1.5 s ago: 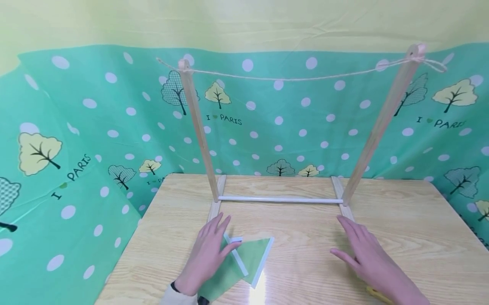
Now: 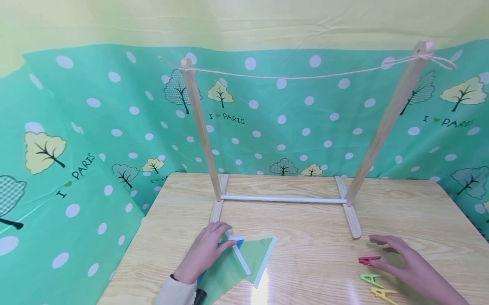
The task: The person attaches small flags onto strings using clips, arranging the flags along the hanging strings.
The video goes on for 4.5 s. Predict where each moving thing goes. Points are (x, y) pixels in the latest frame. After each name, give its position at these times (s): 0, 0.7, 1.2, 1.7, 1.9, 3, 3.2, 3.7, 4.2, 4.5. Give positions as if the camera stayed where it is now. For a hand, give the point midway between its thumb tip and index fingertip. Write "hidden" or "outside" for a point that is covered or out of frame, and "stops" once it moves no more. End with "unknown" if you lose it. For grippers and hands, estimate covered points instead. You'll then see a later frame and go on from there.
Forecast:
green triangular flag: (226, 272) (226, 272) (226, 272) (228, 271) (229, 272) (227, 273) (227, 275) (235, 275) (237, 272) (239, 269)
red clothespin: (369, 260) (369, 260) (369, 260) (369, 260) (369, 260) (371, 258) (371, 258) (372, 256) (373, 251) (374, 245)
left hand: (231, 237) (231, 242) (230, 245) (230, 248) (229, 249) (229, 254) (228, 253) (226, 254) (226, 253) (225, 247)
right hand: (369, 252) (373, 260) (371, 265) (373, 265) (371, 264) (372, 263) (372, 262) (374, 260) (375, 254) (375, 249)

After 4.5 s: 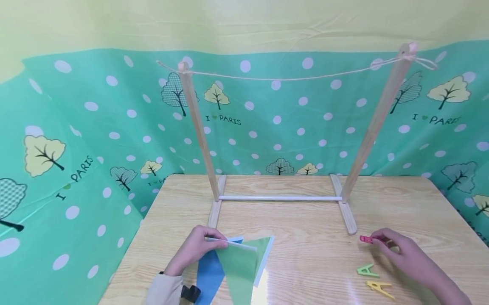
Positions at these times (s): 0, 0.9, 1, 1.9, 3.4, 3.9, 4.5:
green triangular flag: (238, 267) (244, 257) (244, 257) (247, 254) (252, 228) (257, 218) (258, 200)
red clothespin: (368, 240) (368, 227) (367, 227) (351, 217) (318, 192) (313, 181) (296, 172)
left hand: (224, 246) (226, 236) (227, 235) (228, 235) (234, 211) (239, 199) (234, 183)
right hand: (370, 244) (371, 229) (370, 230) (354, 218) (319, 194) (314, 181) (297, 172)

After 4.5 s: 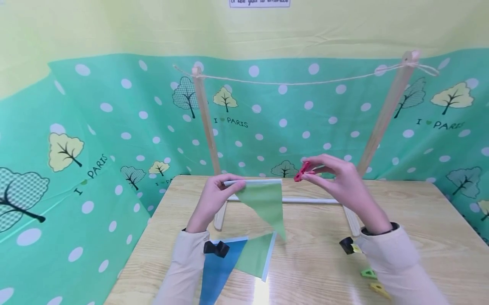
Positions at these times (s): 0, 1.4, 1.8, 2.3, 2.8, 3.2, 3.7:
green triangular flag: (265, 199) (259, 174) (260, 165) (261, 153) (262, 143) (260, 131) (259, 124)
red clothespin: (302, 172) (286, 141) (281, 134) (277, 123) (274, 110) (265, 100) (255, 83)
left hand: (242, 183) (234, 157) (237, 147) (239, 132) (239, 119) (236, 110) (235, 100)
right hand: (303, 172) (281, 146) (276, 137) (273, 121) (269, 104) (261, 92) (249, 74)

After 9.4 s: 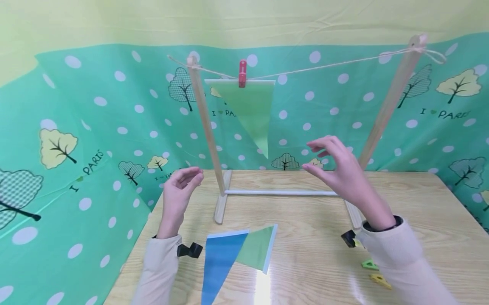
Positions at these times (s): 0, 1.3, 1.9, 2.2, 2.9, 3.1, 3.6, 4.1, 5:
left hand: (196, 173) (207, 199) (210, 209) (210, 213) (215, 221) (215, 223) (216, 228) (217, 232) (216, 237)
right hand: (304, 158) (326, 188) (339, 199) (344, 204) (354, 217) (357, 220) (359, 229) (360, 239) (362, 250)

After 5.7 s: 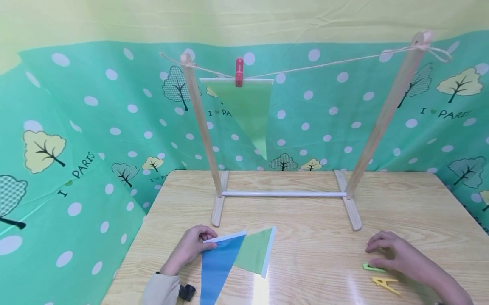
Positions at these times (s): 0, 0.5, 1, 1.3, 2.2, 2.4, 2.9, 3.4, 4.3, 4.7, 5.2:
blue triangular flag: (218, 262) (218, 262) (218, 262) (218, 262) (221, 261) (223, 261) (226, 259) (230, 255) (237, 244) (242, 240) (249, 235)
green clothespin: (372, 267) (372, 265) (372, 263) (371, 263) (373, 252) (372, 249) (373, 245) (373, 241) (370, 237) (368, 233) (364, 230)
right hand: (366, 261) (370, 264) (371, 264) (372, 264) (374, 257) (373, 254) (373, 247) (374, 241) (370, 238) (366, 233) (364, 231)

